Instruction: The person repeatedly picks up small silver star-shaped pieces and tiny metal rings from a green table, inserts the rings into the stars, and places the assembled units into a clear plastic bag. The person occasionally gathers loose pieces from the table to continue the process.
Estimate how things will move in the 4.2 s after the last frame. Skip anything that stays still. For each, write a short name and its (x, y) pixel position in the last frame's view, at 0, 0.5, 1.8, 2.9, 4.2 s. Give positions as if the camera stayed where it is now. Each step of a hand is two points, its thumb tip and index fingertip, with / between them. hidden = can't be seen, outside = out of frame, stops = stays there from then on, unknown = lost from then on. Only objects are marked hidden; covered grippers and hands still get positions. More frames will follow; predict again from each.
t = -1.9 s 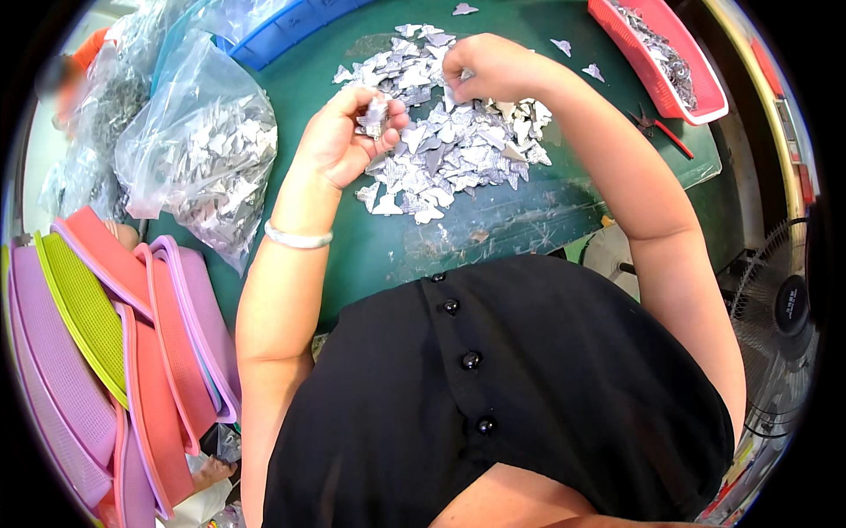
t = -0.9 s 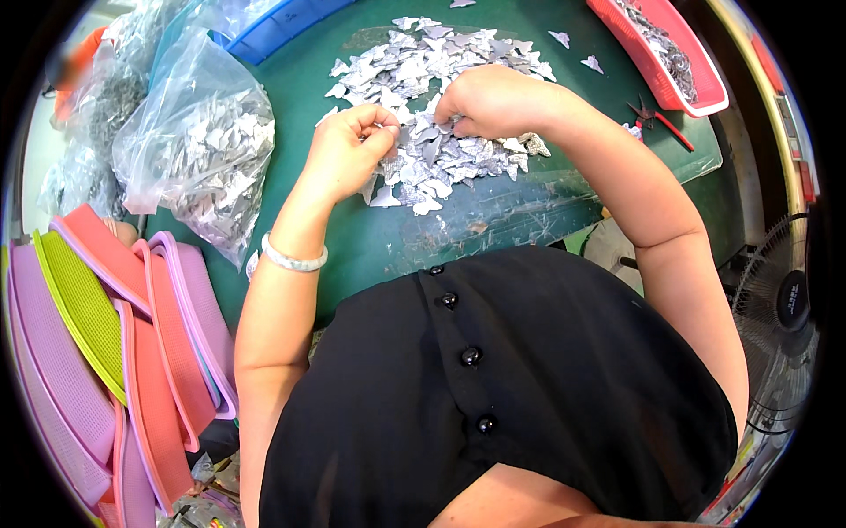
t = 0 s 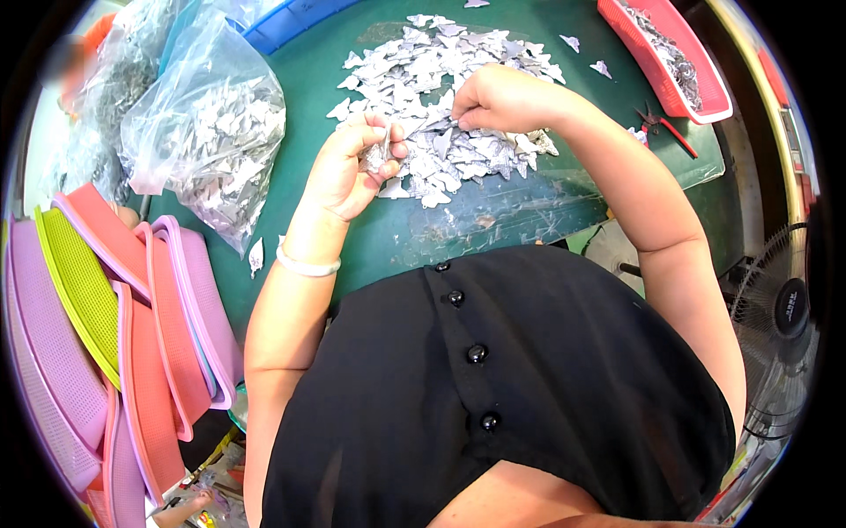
handful of silver star-shaped pieces: (378, 153) hidden (411, 109) (124, 90) hidden
left hand: (388, 127)/(396, 119) (436, 128)/(433, 121) (391, 86)/(429, 77) (107, 67)/(124, 63) (490, 97)/(464, 90)
right hand: (467, 126)/(460, 116) (478, 100)/(477, 101) (410, 111)/(403, 92) (519, 80)/(520, 74) (542, 82)/(534, 84)

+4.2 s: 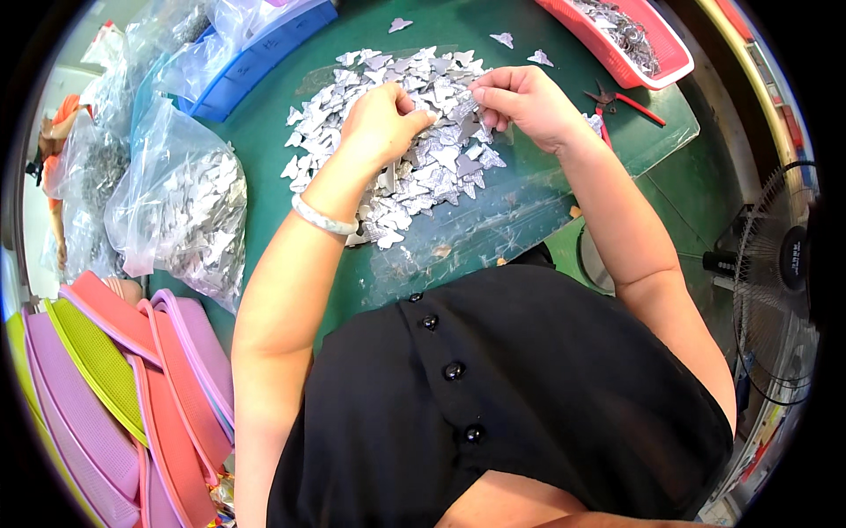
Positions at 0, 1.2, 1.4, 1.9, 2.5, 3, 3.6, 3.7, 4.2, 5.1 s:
handful of silver star-shaped pieces: hidden hidden hidden hidden hidden (396, 124) (406, 134) (408, 134) (415, 138) hidden
silver star-shaped piece: hidden hidden hidden hidden hidden hidden (459, 67) (455, 69) (428, 106) hidden
left hand: (429, 120)/(404, 119) (430, 110)/(418, 96) (434, 111)/(425, 97) (433, 78)/(433, 82) (463, 130)/(458, 123) (363, 84)/(415, 98) (354, 84)/(434, 93) (356, 85)/(436, 94) (357, 87)/(441, 98) (380, 103)/(386, 102)
right hand: (474, 93)/(469, 97) (460, 92)/(455, 78) (462, 81)/(462, 72) (451, 85)/(453, 85) outside (470, 75)/(461, 68) (473, 67)/(469, 69) (467, 68)/(463, 72) (440, 107)/(431, 104) (434, 94)/(418, 75)

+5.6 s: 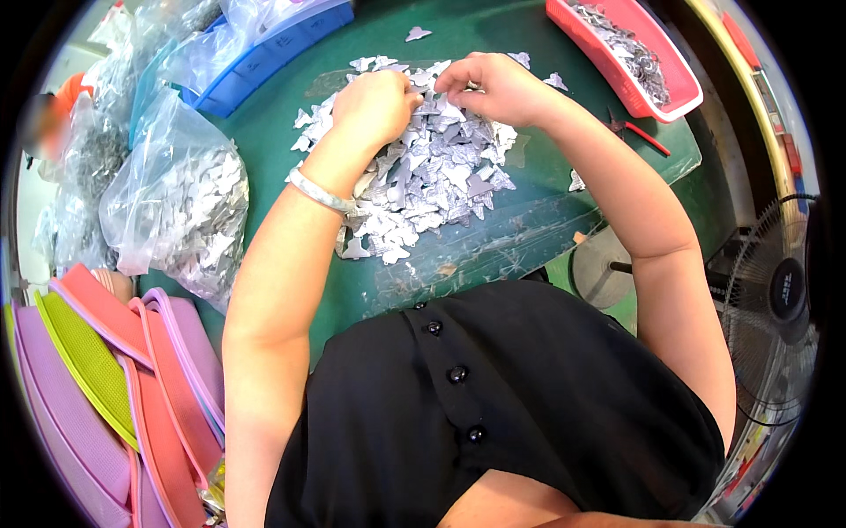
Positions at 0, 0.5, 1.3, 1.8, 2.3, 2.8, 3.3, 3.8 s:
left hand: (416, 102)/(404, 94) (400, 100)/(402, 108) (364, 114)/(379, 108) (413, 116)/(408, 96) (426, 116)/(418, 111) (431, 107)/(439, 94) (436, 118)/(449, 109) (419, 116)/(419, 102)
right hand: (461, 100)/(440, 88) (479, 90)/(469, 80) (480, 115)/(464, 85) (490, 116)/(471, 87) (501, 110)/(474, 81) (502, 116)/(476, 87) (513, 93)/(501, 77) (484, 106)/(493, 99)

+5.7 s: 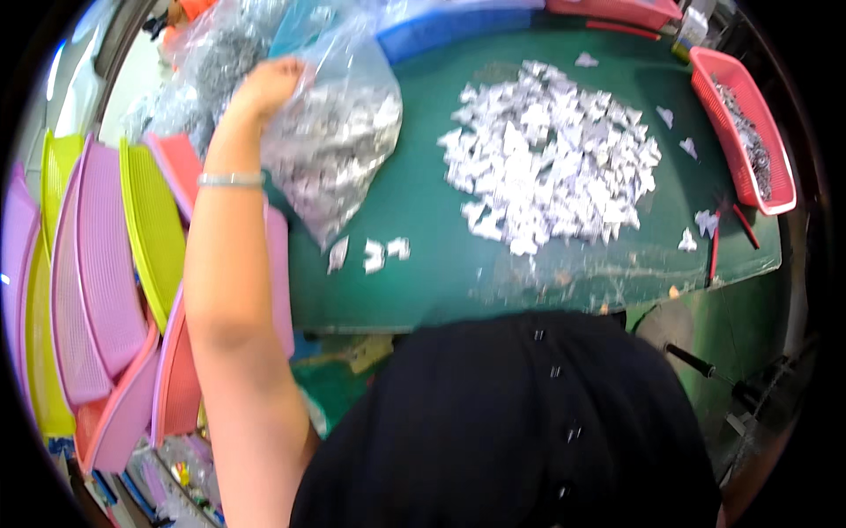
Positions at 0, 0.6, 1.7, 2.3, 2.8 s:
left hand: (311, 78)/(313, 75) (213, 160)/(269, 80) (451, 171)/(454, 149) (529, 180)/(532, 176) (533, 180)/(541, 177)
right hand: (776, 149)/(764, 118) (739, 206)/(733, 180) (595, 203)/(596, 180) (619, 184)/(611, 173) (655, 181)/(644, 174)

